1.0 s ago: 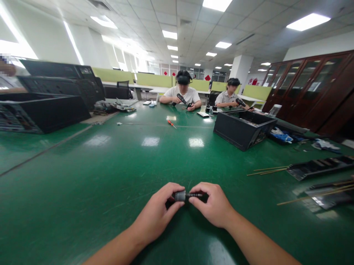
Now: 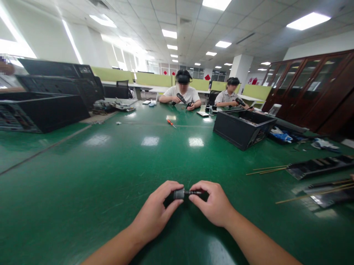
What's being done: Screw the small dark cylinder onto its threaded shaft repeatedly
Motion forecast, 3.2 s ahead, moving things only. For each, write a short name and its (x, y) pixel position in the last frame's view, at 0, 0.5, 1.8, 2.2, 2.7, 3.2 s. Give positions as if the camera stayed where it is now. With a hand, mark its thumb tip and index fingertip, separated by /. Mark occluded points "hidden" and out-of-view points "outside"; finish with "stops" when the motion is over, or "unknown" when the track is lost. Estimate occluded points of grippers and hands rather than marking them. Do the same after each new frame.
right hand: (191, 196)/(189, 194) (192, 195)/(190, 194) (194, 193)/(192, 192) (195, 192)/(194, 192) (197, 191)/(196, 192) (199, 186)/(200, 189)

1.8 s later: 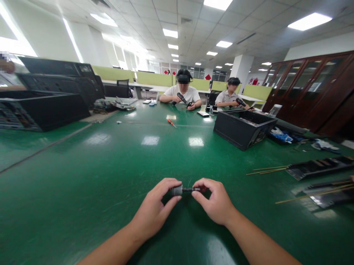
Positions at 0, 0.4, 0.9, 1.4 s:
right hand: (194, 193)/(192, 192) (195, 192)/(194, 192) (197, 191)/(196, 191) (199, 186)/(200, 188)

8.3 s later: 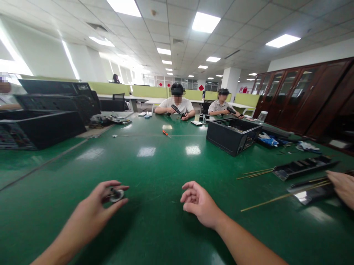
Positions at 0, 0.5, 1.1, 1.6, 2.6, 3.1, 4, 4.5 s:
dark metal cylinder and threaded shaft assembly: (116, 195) (173, 206) (179, 207) (178, 207) (177, 204) (176, 203) (174, 200) (174, 199)
left hand: (137, 194)/(132, 185) (173, 212)/(177, 197) (177, 213)/(179, 203) (178, 212)/(178, 203) (176, 209)/(177, 202) (175, 207)/(175, 200) (173, 205)/(172, 197) (173, 204)/(172, 196)
right hand: (185, 208)/(183, 191) (196, 211)/(187, 188) (188, 212)/(183, 204) (184, 212)/(181, 207) (187, 208)/(185, 206) (188, 205)/(186, 203) (190, 199)/(189, 199) (191, 199)/(190, 199)

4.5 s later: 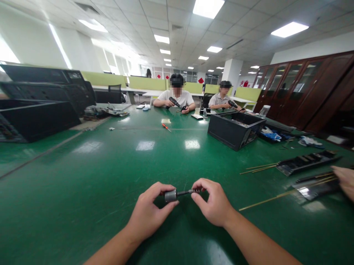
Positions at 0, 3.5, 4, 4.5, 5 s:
dark metal cylinder and threaded shaft assembly: (175, 195) outside outside (91, 234) (149, 214)
right hand: (194, 195)/(193, 195) (188, 212)/(185, 211) (187, 218)/(183, 215) (187, 221)/(183, 217) (188, 199)/(185, 194)

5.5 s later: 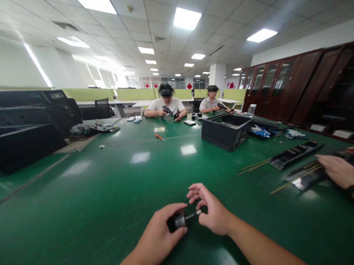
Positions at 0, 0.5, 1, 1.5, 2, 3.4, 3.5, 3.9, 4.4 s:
left hand: (180, 233)/(185, 214) (182, 225)/(184, 214) (182, 224)/(184, 213) (182, 224)/(184, 213) (183, 226)/(185, 213) (182, 224)/(184, 212) stops
right hand: (200, 226)/(189, 196) (190, 223)/(183, 211) (187, 223)/(183, 217) (187, 223)/(184, 219) (189, 223)/(186, 220) (190, 222)/(188, 218) stops

